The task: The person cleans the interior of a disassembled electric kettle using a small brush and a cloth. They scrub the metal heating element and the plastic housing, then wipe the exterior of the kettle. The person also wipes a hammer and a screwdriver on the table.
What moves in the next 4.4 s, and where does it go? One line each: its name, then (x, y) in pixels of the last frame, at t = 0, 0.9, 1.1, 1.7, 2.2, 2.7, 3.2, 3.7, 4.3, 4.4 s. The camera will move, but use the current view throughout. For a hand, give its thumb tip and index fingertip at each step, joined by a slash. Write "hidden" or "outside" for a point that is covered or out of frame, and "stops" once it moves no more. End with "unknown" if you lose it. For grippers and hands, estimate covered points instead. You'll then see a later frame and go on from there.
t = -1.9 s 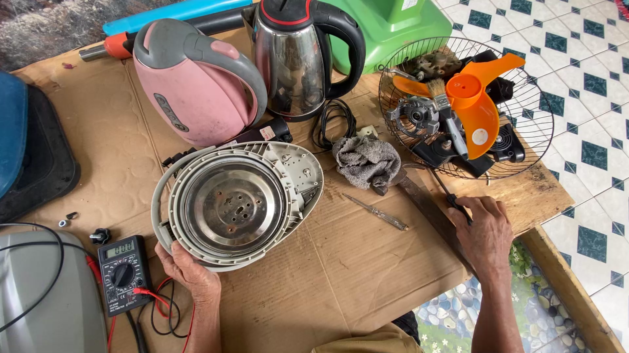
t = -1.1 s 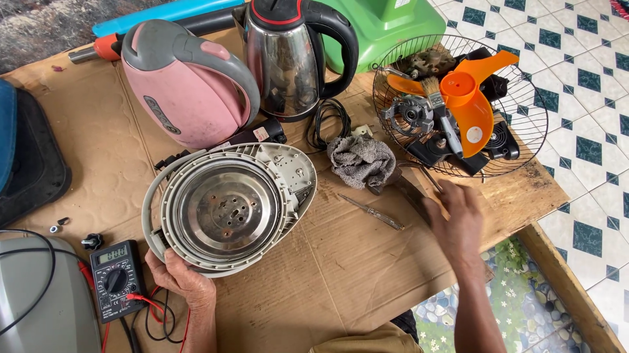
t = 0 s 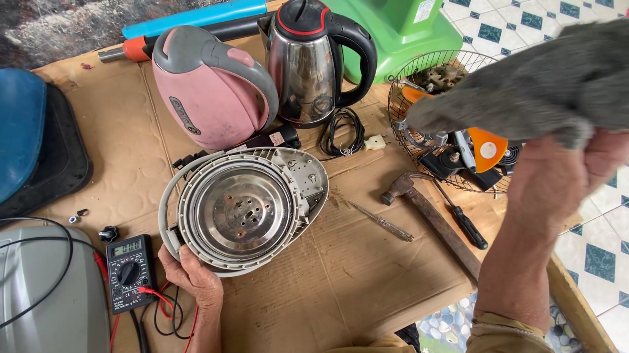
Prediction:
grey cloth: (541, 88) (378, 189) stops
small brush with grey handle: hidden (458, 130) (424, 143) (335, 188) (336, 205) (325, 164) (314, 164) (305, 172) (310, 158) (312, 160)
right hand: (549, 113)/(610, 86) (467, 145)/(478, 136) (449, 154)/(447, 146) (347, 209)/(343, 189) (334, 219)/(337, 216) (329, 170)/(328, 163) (309, 165)/(309, 161) (293, 166)/(297, 169) (294, 153)/(301, 157) (300, 157)/(306, 156)

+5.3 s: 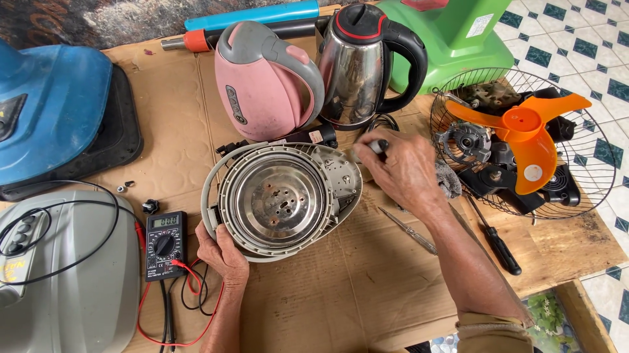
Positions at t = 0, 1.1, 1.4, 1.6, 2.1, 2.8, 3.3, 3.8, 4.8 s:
small brush with grey handle: (368, 150) (353, 183) (361, 175) (362, 186) (370, 173) (360, 156) (336, 162) (364, 155) (361, 194)
right hand: (356, 146)/(361, 149) (348, 183)/(346, 180) (355, 176)/(354, 172) (353, 186)/(353, 188) (363, 171)/(365, 168) (349, 155)/(349, 153) (324, 163)/(327, 161) (353, 155)/(356, 164) (353, 188)/(353, 188)

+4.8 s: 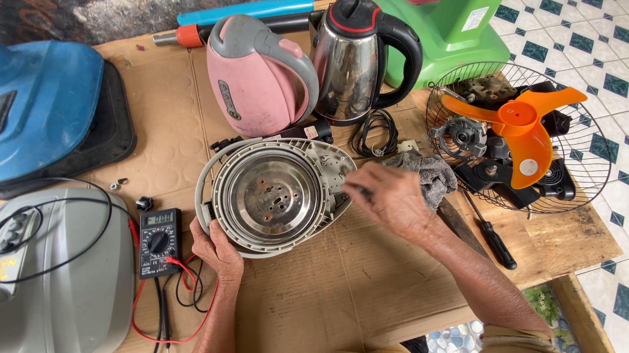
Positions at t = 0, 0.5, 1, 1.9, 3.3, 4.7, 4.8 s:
small brush with grey handle: (356, 190) (356, 199) (360, 191) (347, 164) (348, 223) (349, 199) (352, 198)
right hand: (348, 184)/(347, 184) (344, 195)/(343, 191) (351, 191)/(349, 189) (337, 162)/(332, 161) (337, 232)/(337, 229) (342, 197)/(342, 196) (347, 199)/(346, 202)

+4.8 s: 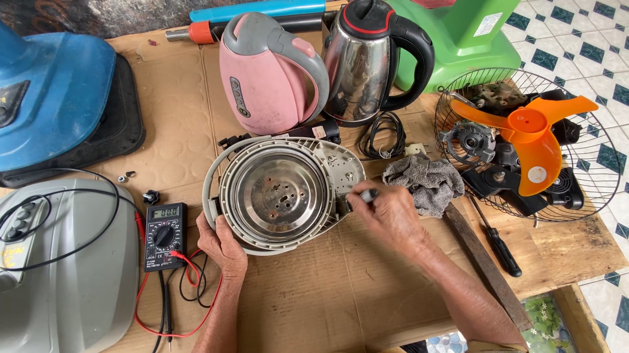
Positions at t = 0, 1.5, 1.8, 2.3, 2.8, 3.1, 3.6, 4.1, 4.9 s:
small brush with grey handle: (360, 198) (369, 185) (359, 184) (378, 168) (381, 153) (374, 149) (353, 167) (365, 150) (360, 163)
right hand: (355, 198)/(354, 202) (364, 189)/(363, 180) (356, 183)/(355, 184) (365, 165)/(368, 165) (372, 146)/(372, 150) (364, 143)/(365, 145) (349, 169)/(347, 166) (352, 148)/(351, 142) (346, 154)/(348, 162)

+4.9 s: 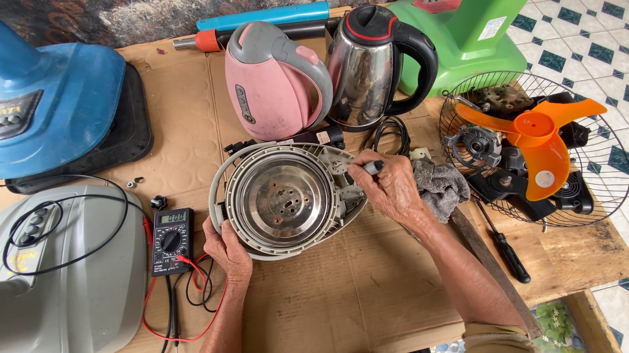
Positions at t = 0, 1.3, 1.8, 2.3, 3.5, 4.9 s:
small brush with grey handle: (362, 169) (367, 195) (344, 206) (343, 227) (343, 244) (361, 188)
right hand: (347, 160)/(349, 167) (362, 181)/(357, 190) (326, 206)/(329, 207) (325, 243)/(337, 229) (330, 260)/(327, 240) (354, 186)/(356, 182)

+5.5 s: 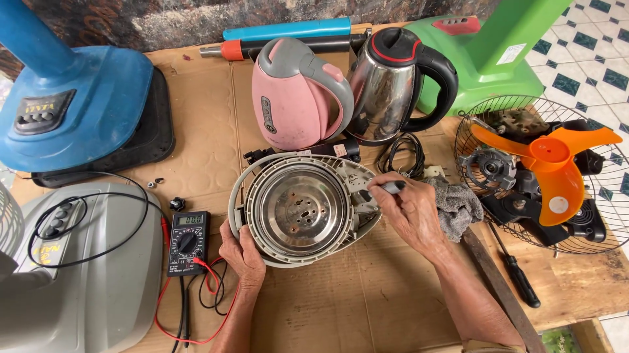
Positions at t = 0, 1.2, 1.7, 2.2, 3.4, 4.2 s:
small brush with grey handle: (376, 192) (381, 179) (375, 185) (380, 191) (376, 207) (381, 179)
left hand: (240, 226)/(237, 217) (242, 227)/(236, 214) (243, 228)/(235, 215) (241, 229)/(231, 216) (239, 239)/(224, 215) (260, 244)/(224, 207)
right hand: (374, 185)/(369, 187) (378, 177)/(376, 173) (370, 186)/(367, 181) (378, 189)/(374, 191) (373, 206)/(372, 213) (383, 180)/(382, 183)

